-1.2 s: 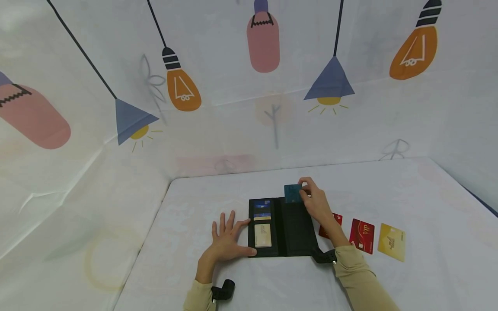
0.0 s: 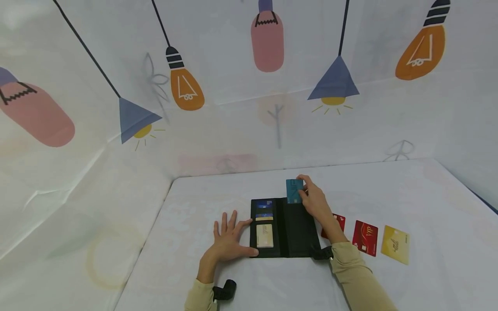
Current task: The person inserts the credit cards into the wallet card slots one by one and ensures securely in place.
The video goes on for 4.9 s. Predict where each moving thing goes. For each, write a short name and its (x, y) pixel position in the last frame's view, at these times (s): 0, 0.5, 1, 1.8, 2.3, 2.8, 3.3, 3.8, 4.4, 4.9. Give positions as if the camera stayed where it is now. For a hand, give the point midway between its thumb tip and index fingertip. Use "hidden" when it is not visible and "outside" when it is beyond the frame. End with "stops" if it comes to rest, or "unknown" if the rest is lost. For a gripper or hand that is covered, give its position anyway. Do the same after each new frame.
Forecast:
teal credit card: (295, 191) (294, 191) (294, 192) (295, 197) (295, 198) (295, 201) stops
right hand: (301, 185) (300, 187) (298, 190) (299, 194) (298, 199) (298, 204) (297, 207) (296, 203) (305, 210) (322, 227)

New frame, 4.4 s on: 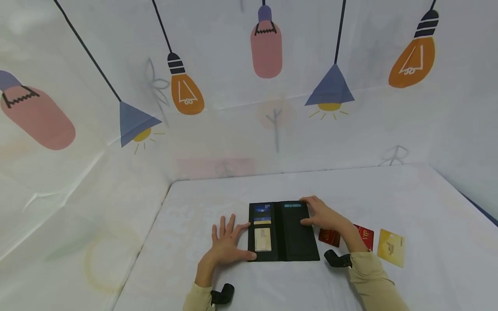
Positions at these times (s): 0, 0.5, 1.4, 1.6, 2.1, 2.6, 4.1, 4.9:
red VIP card: (330, 234) (330, 232) (326, 229) (326, 228) (332, 224) (335, 217) (317, 201) (306, 194)
right hand: (303, 213) (320, 229) (324, 234) (324, 233) (329, 225) (334, 214) (323, 195) (312, 189)

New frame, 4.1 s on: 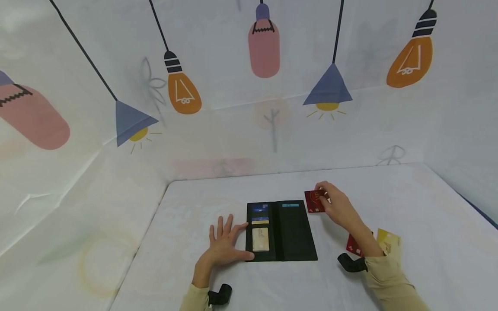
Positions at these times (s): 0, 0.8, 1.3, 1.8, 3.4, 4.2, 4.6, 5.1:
red VIP card: (315, 201) (304, 194) (297, 194) (293, 199) stops
right hand: (321, 195) (310, 189) (304, 189) (299, 194) (297, 194) stops

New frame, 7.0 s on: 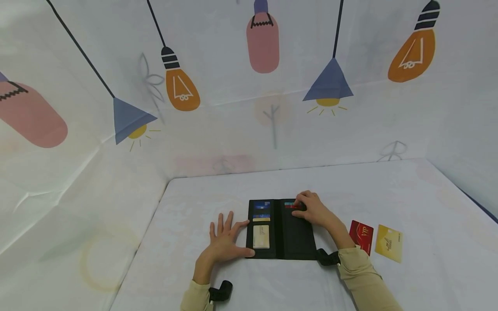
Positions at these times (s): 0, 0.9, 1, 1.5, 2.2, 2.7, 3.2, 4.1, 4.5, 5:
red VIP card: (361, 237) (361, 237) (361, 237) (361, 237) (361, 237) (360, 238) (360, 237) (357, 230) (355, 225) (340, 209)
right hand: (296, 212) (295, 211) (298, 211) (323, 208) (350, 222) (354, 232) (356, 235) (351, 224) (353, 215) (342, 201)

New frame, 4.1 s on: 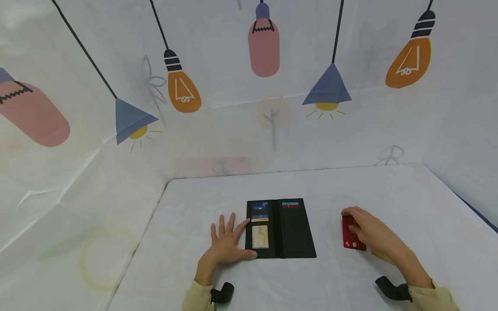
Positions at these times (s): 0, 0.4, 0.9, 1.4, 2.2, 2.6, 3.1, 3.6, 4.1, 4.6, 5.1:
red VIP card: (354, 232) (352, 227) (338, 212) (324, 203) (304, 197) (294, 198) stops
right hand: (349, 226) (351, 217) (340, 203) (326, 194) (307, 189) (295, 192) (289, 195) stops

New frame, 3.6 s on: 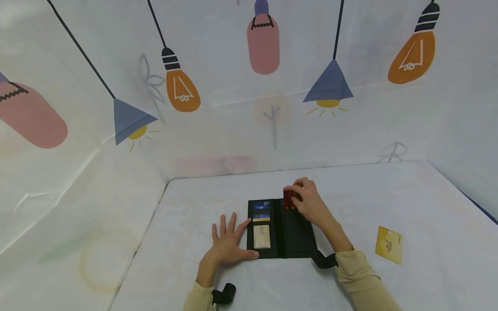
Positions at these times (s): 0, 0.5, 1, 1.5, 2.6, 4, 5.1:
red VIP card: (292, 199) (292, 198) (291, 197) (292, 198) (291, 199) (294, 206) (294, 210)
right hand: (290, 195) (291, 198) (287, 196) (290, 194) (290, 196) (290, 209) (293, 217)

